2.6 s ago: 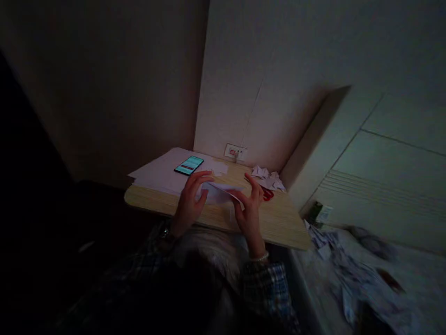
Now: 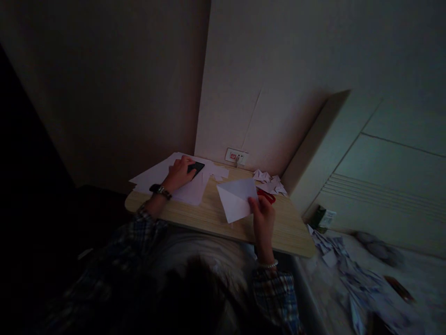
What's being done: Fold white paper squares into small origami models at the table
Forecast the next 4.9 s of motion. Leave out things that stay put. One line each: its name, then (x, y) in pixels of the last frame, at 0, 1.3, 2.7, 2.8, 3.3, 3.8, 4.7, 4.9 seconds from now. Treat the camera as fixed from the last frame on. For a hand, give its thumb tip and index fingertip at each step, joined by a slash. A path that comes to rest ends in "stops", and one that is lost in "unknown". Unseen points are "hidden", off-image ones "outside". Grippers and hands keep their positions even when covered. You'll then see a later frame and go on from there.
white folded paper square: (237, 198) (223, 199) (220, 198) stops
right hand: (250, 198)/(249, 204) (237, 202)/(236, 198) (248, 200)/(245, 196) (246, 200)/(244, 198) (243, 202)/(241, 197) (236, 208)/(238, 198) (238, 205)/(235, 198) (242, 202)/(235, 199)

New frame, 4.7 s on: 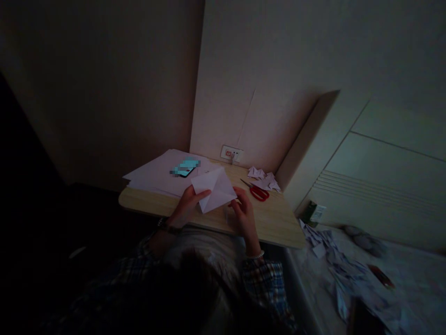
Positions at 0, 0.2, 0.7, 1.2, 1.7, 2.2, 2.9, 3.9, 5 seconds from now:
white folded paper square: (214, 190) (214, 190) (215, 195) (214, 193) (214, 192) (217, 205) (216, 202) (219, 205) (221, 193)
left hand: (213, 190)/(210, 183) (214, 192)/(211, 185) (212, 187)/(214, 187) (211, 189)/(211, 181) (208, 185)/(206, 182) (215, 194)/(213, 180) (211, 189)/(217, 184) (217, 196)/(216, 190) (207, 196)/(211, 184)

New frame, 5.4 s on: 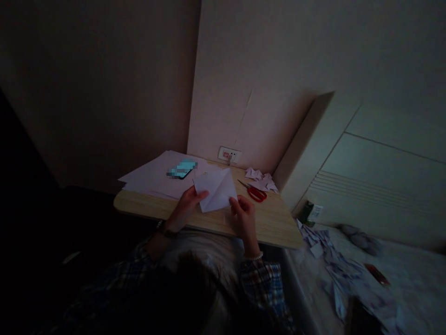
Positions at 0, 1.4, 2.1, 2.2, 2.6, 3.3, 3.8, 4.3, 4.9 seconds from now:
white folded paper square: (215, 190) (212, 195) (214, 198) (219, 195) (221, 195) (216, 188) (222, 197) (224, 202) (223, 202)
left hand: (210, 191)/(210, 186) (206, 187)/(210, 182) (215, 196)/(215, 190) (216, 200)/(216, 194) (219, 205)/(216, 205) (212, 195)/(208, 196) (216, 201)/(215, 201) (216, 202)/(219, 202) (214, 201)/(216, 197)
right hand: (230, 198)/(232, 209) (230, 205)/(218, 194) (226, 199)/(224, 201) (228, 198)/(227, 203) (228, 198)/(227, 204) (229, 198)/(227, 209) (226, 193)/(224, 193) (228, 186)/(227, 191) (228, 187)/(226, 188)

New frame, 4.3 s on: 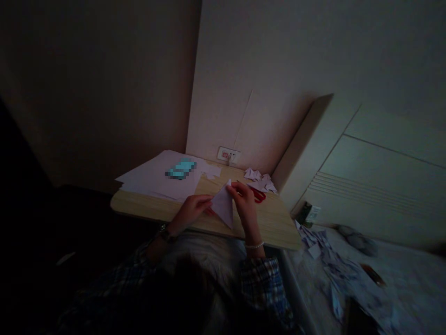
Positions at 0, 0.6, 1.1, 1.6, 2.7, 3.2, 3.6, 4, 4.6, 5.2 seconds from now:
white folded paper square: (224, 204) (223, 203) (223, 209) (222, 202) (212, 194) (211, 197) (210, 195) (211, 195) (217, 199) (218, 197)
left hand: (216, 203)/(218, 203) (213, 203)/(216, 198) (214, 204)/(219, 201) (212, 198)/(212, 197) (206, 192)/(211, 189) (206, 196)/(215, 187) (207, 195)/(214, 184) (209, 199)/(214, 186) (210, 201)/(213, 186) (210, 195)/(204, 182)
right hand: (228, 187)/(227, 192) (227, 188)/(226, 189) (229, 189)/(230, 197) (226, 197)/(225, 204) (223, 202)/(224, 215) (222, 203)/(224, 215) (220, 204)/(219, 199) (214, 206)/(218, 199) (224, 200)/(225, 195) (219, 202)/(221, 197)

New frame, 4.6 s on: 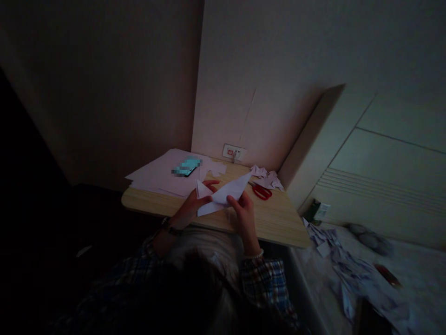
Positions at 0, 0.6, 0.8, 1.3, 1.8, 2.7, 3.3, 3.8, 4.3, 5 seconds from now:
white folded paper square: (222, 195) (223, 194) (222, 193) (227, 187) (230, 184) (232, 182) (232, 181) (227, 188) stops
left hand: (214, 198)/(218, 183) (215, 192)/(209, 179) (215, 191)/(208, 178) (219, 198)/(216, 185) (221, 200)/(215, 184) (219, 196)/(219, 194) (214, 191)/(215, 191) (216, 193)/(213, 194) (217, 192)/(213, 191) (223, 200)/(220, 197)
right hand: (228, 196)/(230, 191) (224, 198)/(226, 193) (222, 198)/(223, 197) (226, 196)/(227, 201) (229, 195)/(229, 199) (233, 193)/(232, 190) (234, 194)/(234, 187) (242, 193)/(238, 198) (235, 194)/(237, 193) (225, 200)/(229, 197)

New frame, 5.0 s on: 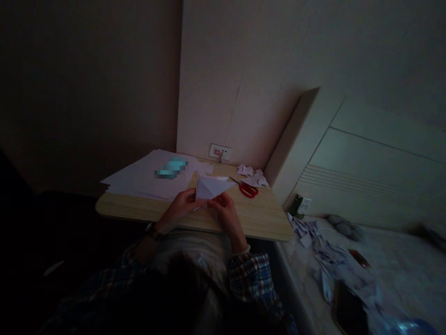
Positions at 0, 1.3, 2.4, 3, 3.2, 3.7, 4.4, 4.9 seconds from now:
white folded paper square: (210, 187) (214, 190) (224, 187) (221, 184) (216, 184) (216, 186) (211, 189) (212, 189)
left hand: (208, 201)/(206, 198) (208, 202)/(205, 202) (206, 200)/(203, 205) (209, 202)/(204, 206) (209, 202)/(204, 206) (209, 203)/(207, 206) (210, 201)/(206, 206) (206, 198)/(205, 202)

